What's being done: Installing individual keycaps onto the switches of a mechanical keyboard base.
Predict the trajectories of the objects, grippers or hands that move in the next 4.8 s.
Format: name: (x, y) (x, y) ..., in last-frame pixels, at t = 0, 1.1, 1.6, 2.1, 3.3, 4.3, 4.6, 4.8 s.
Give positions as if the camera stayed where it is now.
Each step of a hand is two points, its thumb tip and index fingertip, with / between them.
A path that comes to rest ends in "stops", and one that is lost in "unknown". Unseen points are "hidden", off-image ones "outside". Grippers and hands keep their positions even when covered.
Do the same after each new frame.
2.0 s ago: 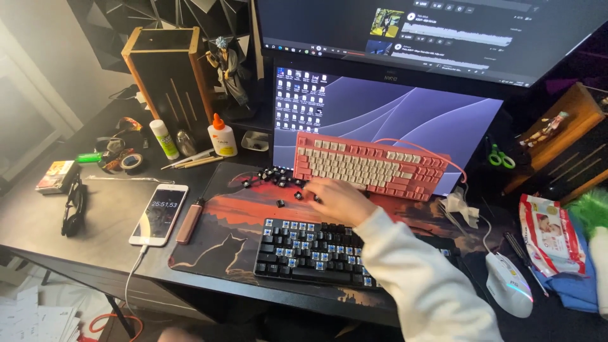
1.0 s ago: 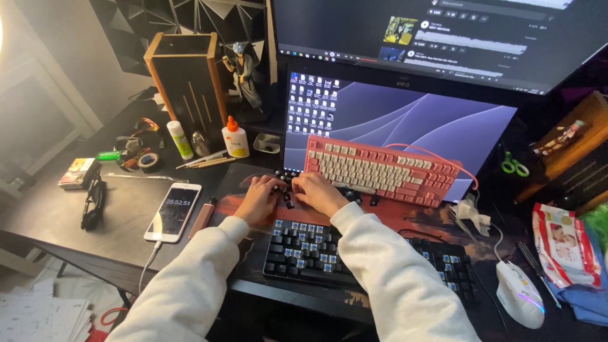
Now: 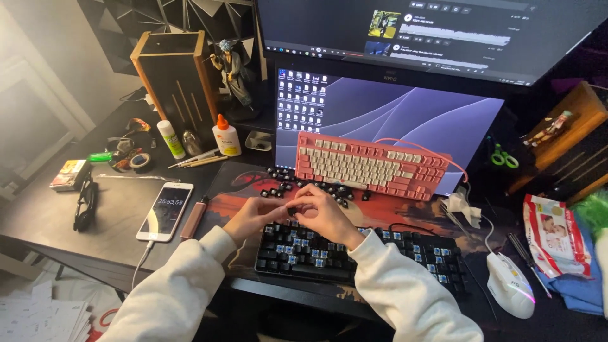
black keycap: (292, 211) (353, 243) (353, 255) (354, 256) (357, 257) (354, 257) (355, 255) (357, 251)
left hand: (292, 211)/(298, 210) (313, 236)/(319, 234) (319, 265)/(337, 253) (318, 263)/(332, 250) stops
right hand: (296, 218)/(286, 206) (352, 249)/(350, 239) (355, 262)/(351, 255) (355, 262)/(351, 257) (357, 262)/(354, 255) (353, 263)/(353, 260) stops

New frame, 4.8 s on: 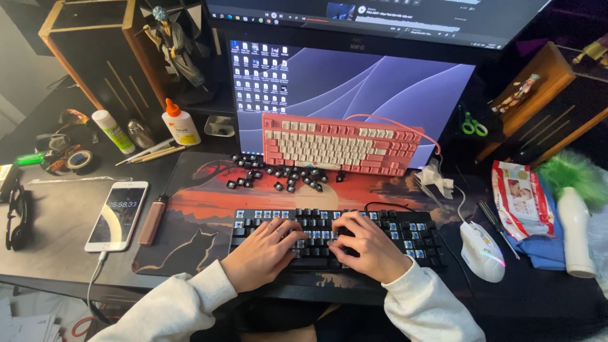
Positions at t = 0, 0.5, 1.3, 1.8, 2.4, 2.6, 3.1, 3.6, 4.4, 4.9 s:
black keycap: (334, 237) (378, 195) (346, 239) (333, 241) (337, 229) (331, 237) (329, 242) (328, 241) (312, 239) (310, 241)
left hand: (295, 252)/(307, 237) (305, 265)/(321, 242) (304, 265)/(318, 240) (303, 258)/(309, 235) (303, 258)/(307, 236) (303, 258)/(307, 236) (312, 258)/(307, 237) (312, 258)/(306, 235) (314, 256)/(299, 224) (314, 258)/(299, 225)
right hand: (331, 249)/(335, 249) (380, 197)/(371, 199) (347, 242)/(345, 239) (332, 248)/(329, 236) (332, 230)/(335, 231) (324, 249)/(334, 242) (322, 255)/(333, 237) (319, 250)/(334, 239) (306, 250)/(319, 238) (310, 250)/(311, 237)

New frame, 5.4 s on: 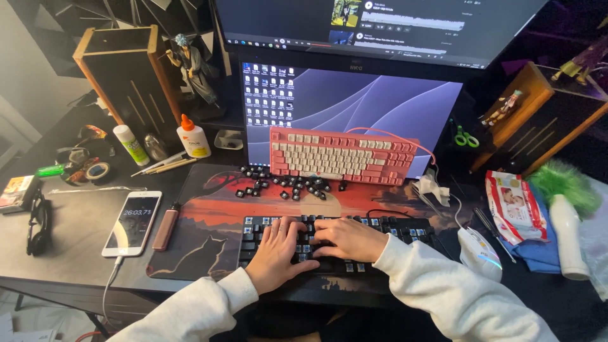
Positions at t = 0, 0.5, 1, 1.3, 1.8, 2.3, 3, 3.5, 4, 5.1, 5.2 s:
left hand: (319, 262)/(304, 231) (319, 263)/(304, 235) (319, 262)/(308, 235) (310, 260)/(302, 233) (304, 257)/(303, 243) (303, 256)/(303, 244) (307, 257)/(302, 241) (307, 259)/(304, 241) (303, 267)/(297, 232) (279, 271)/(271, 238) (277, 272)/(269, 235)
right hand: (315, 256)/(314, 244) (314, 257)/(318, 245) (317, 246)/(313, 239) (309, 251)/(305, 241) (307, 247)/(307, 245) (305, 246)/(315, 236) (323, 252)/(324, 245) (324, 257)/(323, 243) (325, 247)/(321, 240) stops

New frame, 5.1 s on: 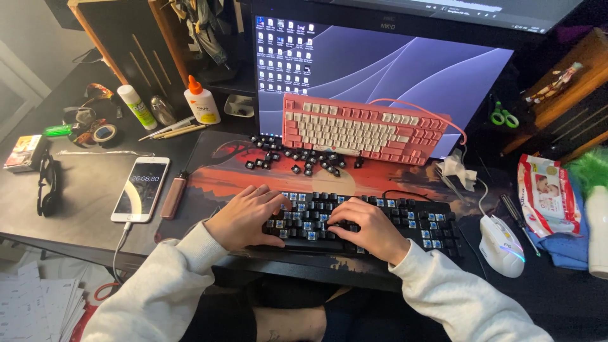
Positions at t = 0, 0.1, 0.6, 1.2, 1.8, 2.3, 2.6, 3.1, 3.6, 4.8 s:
black keycap: (330, 225) (329, 225) (327, 228) (327, 229) (327, 229) (348, 222) (334, 225) (313, 227) (311, 225) (296, 226)
left hand: (285, 248)/(278, 214) (283, 249)/(277, 211) (278, 252)/(275, 211) (280, 248)/(273, 216) (274, 250)/(274, 216) (271, 251)/(275, 216) (272, 251)/(277, 216) (282, 248)/(289, 219) stops
right hand: (330, 227)/(329, 225) (330, 227)/(329, 226) (328, 231)/(333, 235) (327, 231)/(336, 236) (329, 231)/(335, 235) (352, 225)/(349, 225) (338, 228)/(334, 226) (317, 229)/(317, 227) (313, 230)/(316, 225) (297, 232)/(299, 223)

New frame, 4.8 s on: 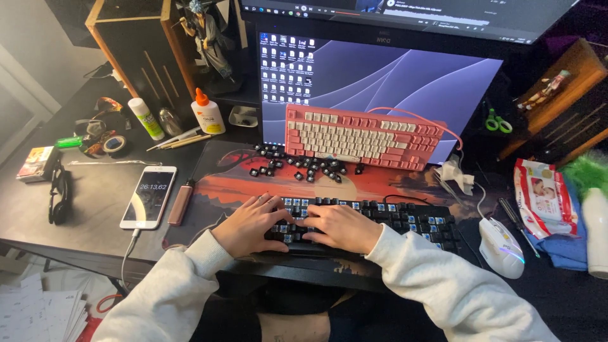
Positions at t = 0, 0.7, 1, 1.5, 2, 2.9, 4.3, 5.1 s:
black keycap: (301, 229) (301, 227) (300, 227) (300, 225) (314, 222) (316, 216) (341, 229) (344, 226)
left hand: (289, 251)/(286, 223) (289, 251)/(285, 229) (289, 250)/(286, 228) (289, 250)/(288, 228) (290, 248)/(289, 224) (304, 247)/(309, 232) (312, 254)/(311, 223) (313, 254)/(312, 221)
right hand: (302, 235)/(304, 226) (300, 234)/(301, 225) (299, 232)/(298, 220) (305, 229)/(307, 222) (315, 224)/(314, 226) (319, 219)/(321, 220) (343, 236)/(345, 227) (348, 235)/(351, 228)

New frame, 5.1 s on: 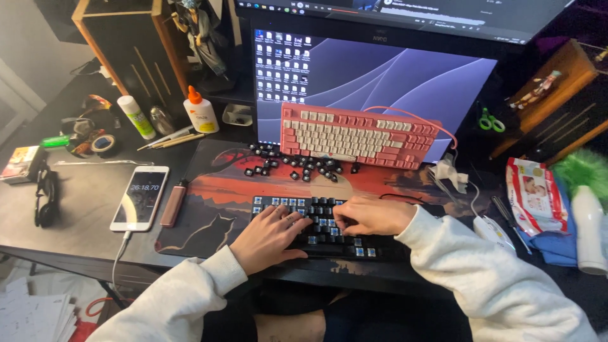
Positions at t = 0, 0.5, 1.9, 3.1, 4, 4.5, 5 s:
black keycap: (340, 227) (340, 224) (336, 233) (347, 198) (329, 220) (337, 213) (378, 229)
right hand: (344, 235)/(348, 229) (342, 231)/(337, 225) (333, 237)/(341, 240) (349, 209)/(342, 190) (332, 222)/(328, 216) (339, 221)/(331, 211) (379, 238)/(379, 223)

